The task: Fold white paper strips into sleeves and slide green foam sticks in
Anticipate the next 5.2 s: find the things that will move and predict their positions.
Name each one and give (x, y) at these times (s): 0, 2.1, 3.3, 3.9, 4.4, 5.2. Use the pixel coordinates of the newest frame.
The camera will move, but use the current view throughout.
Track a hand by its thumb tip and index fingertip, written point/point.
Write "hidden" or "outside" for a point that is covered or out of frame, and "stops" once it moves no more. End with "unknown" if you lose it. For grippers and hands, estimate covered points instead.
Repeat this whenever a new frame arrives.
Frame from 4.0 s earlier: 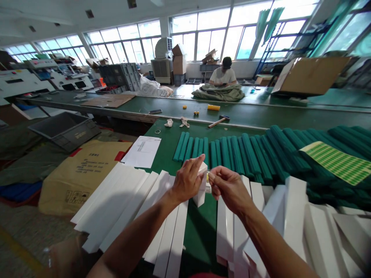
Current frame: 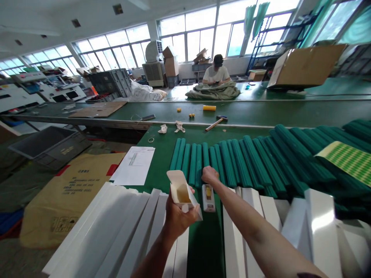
white paper sleeve box: (183, 197) (210, 215) (209, 207) (208, 219) (203, 216) (203, 215)
green foam stick bundle: (206, 158) hidden (214, 206) hidden hidden hidden
left hand: (197, 205)/(190, 189) (220, 205)/(197, 183) (216, 212)/(203, 186) (202, 199)/(200, 181) (200, 200)/(204, 180) (202, 198)/(204, 180)

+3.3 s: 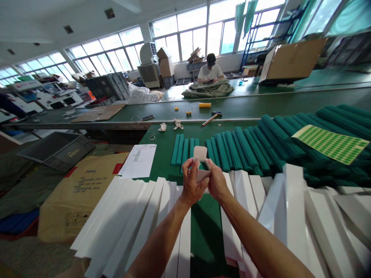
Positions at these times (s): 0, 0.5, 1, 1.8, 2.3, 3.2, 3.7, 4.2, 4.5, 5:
white paper sleeve box: (201, 168) hidden (202, 168) (206, 166) (206, 175) (184, 173) (183, 171) (172, 170) (158, 172) hidden
left hand: (208, 178)/(197, 161) (196, 168)/(195, 157) (195, 169)/(197, 156) (197, 168)/(198, 156) (194, 172)/(197, 161) (191, 174)/(195, 162) (190, 174)/(195, 162) (190, 173)/(197, 162) (193, 172)/(195, 156) (193, 171)/(186, 152)
right hand: (208, 161)/(200, 161) (206, 160)/(199, 159) (192, 178)/(198, 161) (191, 176)/(192, 160) (200, 182)/(202, 168) (208, 184)/(211, 185) (207, 186)/(210, 189) (206, 184)/(210, 191) (202, 166)/(203, 172) (192, 166)/(200, 165)

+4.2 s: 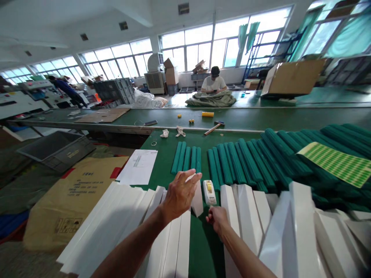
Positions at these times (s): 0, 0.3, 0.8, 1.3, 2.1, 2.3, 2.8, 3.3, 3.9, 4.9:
white paper sleeve box: (197, 198) hidden hidden (180, 203) (178, 231) (174, 235) (162, 247) (162, 247) (162, 247) hidden
white paper sleeve box: (303, 230) (303, 230) (303, 230) (303, 230) (303, 230) (303, 230) (268, 226) (211, 200) (200, 230) (180, 184)
left hand: (194, 185)/(202, 174) (197, 184)/(200, 167) (197, 183)/(191, 163) (199, 194)/(202, 178) (185, 188)/(180, 182) (182, 193)/(179, 191) (183, 194)/(178, 184) (183, 220)/(179, 198) (185, 229)/(190, 190) (188, 191)/(184, 186)
right hand: (208, 197)/(212, 205) (207, 179)/(208, 185) (196, 178)/(204, 177) (199, 183)/(206, 183) outside/(257, 236) (303, 257)/(272, 236) (275, 224)/(263, 205) (205, 203)/(206, 198) (201, 230)/(187, 213) (197, 180)/(193, 173)

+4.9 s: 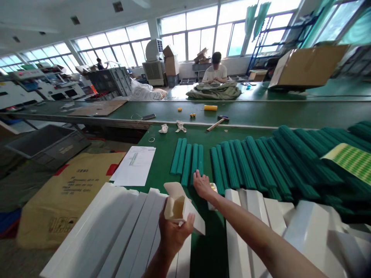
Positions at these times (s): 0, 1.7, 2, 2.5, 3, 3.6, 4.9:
white paper sleeve box: (180, 210) (235, 228) (218, 216) (222, 227) (214, 243) (218, 251) (218, 246)
green foam stick bundle: (201, 161) (248, 194) (219, 207) hidden hidden hidden hidden
small white tape dispenser: (213, 195) hidden hidden hidden hidden hidden (219, 204)
left hand: (191, 210)/(185, 202) (244, 224)/(218, 201) (235, 227)/(206, 200) (212, 209)/(215, 199) (206, 205)/(204, 189) (207, 198)/(210, 182) (202, 206)/(209, 190)
right hand: (199, 185)/(195, 176) (261, 152)/(258, 157) (221, 208)/(217, 179) (224, 195)/(214, 193) (221, 192)/(209, 185) (197, 210)/(199, 183) (217, 204)/(223, 197)

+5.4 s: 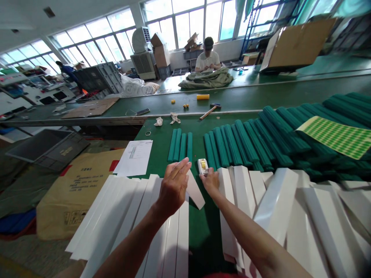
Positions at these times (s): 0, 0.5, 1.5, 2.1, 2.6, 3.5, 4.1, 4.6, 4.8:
white paper sleeve box: hidden hidden hidden hidden hidden hidden outside (178, 238) (170, 230)
white paper sleeve box: (275, 207) (275, 207) (275, 207) (275, 207) (275, 207) (275, 207) (275, 207) (275, 207) (281, 219)
left hand: (186, 177)/(192, 165) (190, 179)/(196, 166) (191, 176)/(198, 165) (185, 176)/(189, 160) (192, 176)/(178, 156) (195, 193)/(194, 174) (192, 168)/(184, 163) (180, 192)/(180, 177) (181, 192)/(181, 177)
right hand: (202, 175)/(207, 171) (206, 167)/(205, 169) (206, 174)/(205, 177) (200, 174)/(205, 181) (192, 172)/(194, 175) (191, 178)/(202, 177) (206, 219)/(212, 213) (276, 252)/(247, 219) (274, 228)/(255, 216)

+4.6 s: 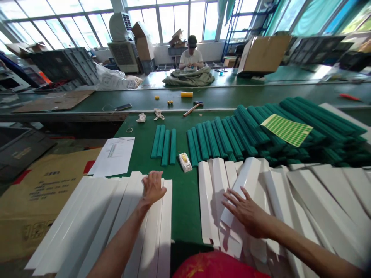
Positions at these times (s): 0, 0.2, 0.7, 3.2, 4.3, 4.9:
white paper sleeve box: (154, 224) (146, 218) (146, 218) hidden hidden hidden
white paper sleeve box: (242, 193) (244, 196) hidden (160, 184) (158, 174) (157, 177)
green foam stick bundle: (173, 147) (173, 147) (173, 147) (185, 133) hidden hidden
left hand: (163, 186)/(162, 172) (163, 186)/(163, 172) (186, 243)/(193, 167) (196, 173)/(176, 163) (173, 166)/(168, 155) (178, 175)/(176, 156)
right hand: (242, 225)/(221, 203) (241, 207)/(227, 199) (207, 218)/(195, 207) (186, 137)/(201, 138) (186, 161)/(179, 162) (173, 181)/(181, 158)

